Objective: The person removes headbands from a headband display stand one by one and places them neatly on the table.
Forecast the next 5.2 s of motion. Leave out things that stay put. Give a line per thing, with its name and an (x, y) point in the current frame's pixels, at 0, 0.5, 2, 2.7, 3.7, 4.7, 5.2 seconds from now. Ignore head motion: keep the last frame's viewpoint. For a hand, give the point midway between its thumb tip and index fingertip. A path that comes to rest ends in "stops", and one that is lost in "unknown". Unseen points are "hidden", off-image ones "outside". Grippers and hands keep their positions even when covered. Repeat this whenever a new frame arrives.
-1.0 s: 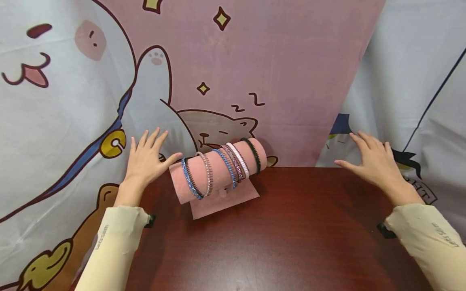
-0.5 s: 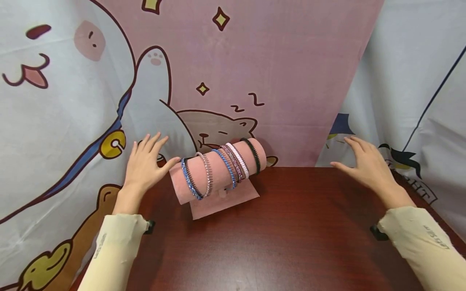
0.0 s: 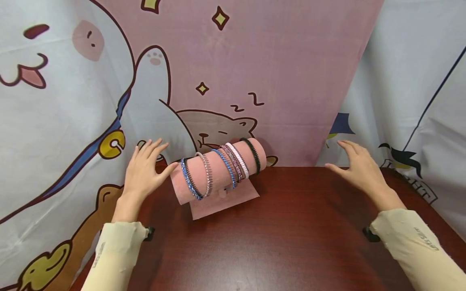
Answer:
left hand: (176, 154) (175, 160) (178, 174) stops
right hand: (338, 154) (331, 157) (302, 164) (288, 167) (275, 169) (267, 169) (265, 172)

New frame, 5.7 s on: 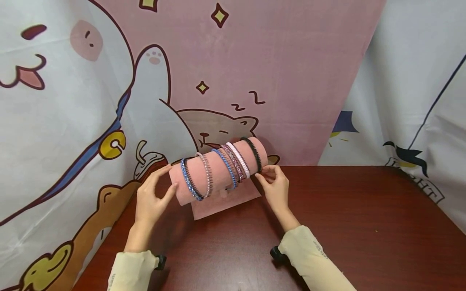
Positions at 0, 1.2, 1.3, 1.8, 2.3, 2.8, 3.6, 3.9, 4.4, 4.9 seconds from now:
black headband: (254, 149) (254, 149) (254, 149) (256, 147) (258, 143) (261, 140) (275, 128) (280, 129) (287, 130) (290, 134)
right hand: (265, 171) (265, 172) (265, 172) (268, 171) (274, 166) (278, 161) (295, 154) (302, 155) (310, 155) (314, 157)

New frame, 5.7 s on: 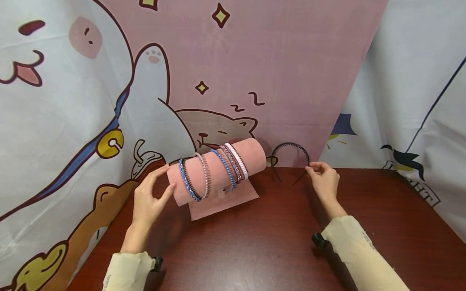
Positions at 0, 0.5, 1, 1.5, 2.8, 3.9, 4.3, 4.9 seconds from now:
black headband: (291, 144) (289, 153) (289, 160) (289, 166) stops
right hand: (314, 166) (313, 172) (313, 176) (313, 179) (314, 181) (317, 177) (315, 178) (308, 178)

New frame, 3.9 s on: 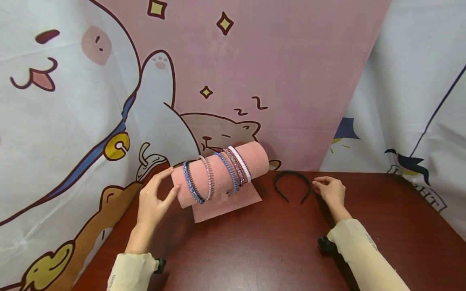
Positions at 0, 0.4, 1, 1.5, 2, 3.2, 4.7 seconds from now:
right hand: (320, 180) (318, 181) (311, 181) (304, 181) (296, 181) (264, 179) (256, 180)

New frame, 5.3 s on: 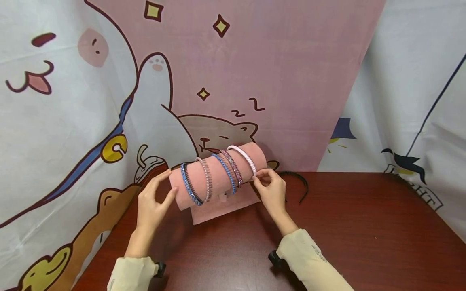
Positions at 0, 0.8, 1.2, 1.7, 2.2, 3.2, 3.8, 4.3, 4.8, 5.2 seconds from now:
pale pink headband: (245, 154) (252, 148) (253, 146) (255, 143) (260, 140) (276, 140) (284, 140) (291, 140) (300, 142) (311, 147)
right hand: (261, 176) (270, 170) (273, 168) (275, 165) (279, 162) (296, 162) (306, 162) (315, 161) (326, 162) (339, 165)

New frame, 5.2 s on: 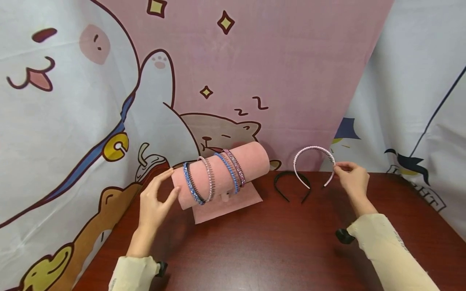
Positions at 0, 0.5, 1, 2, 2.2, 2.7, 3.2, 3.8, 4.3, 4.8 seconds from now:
pale pink headband: (315, 147) (324, 156) (330, 168) (327, 170) (326, 170) (329, 175) stops
right hand: (342, 165) (354, 174) (360, 183) (356, 186) (357, 186) (356, 186) (353, 183) (342, 180) (330, 175) (311, 171)

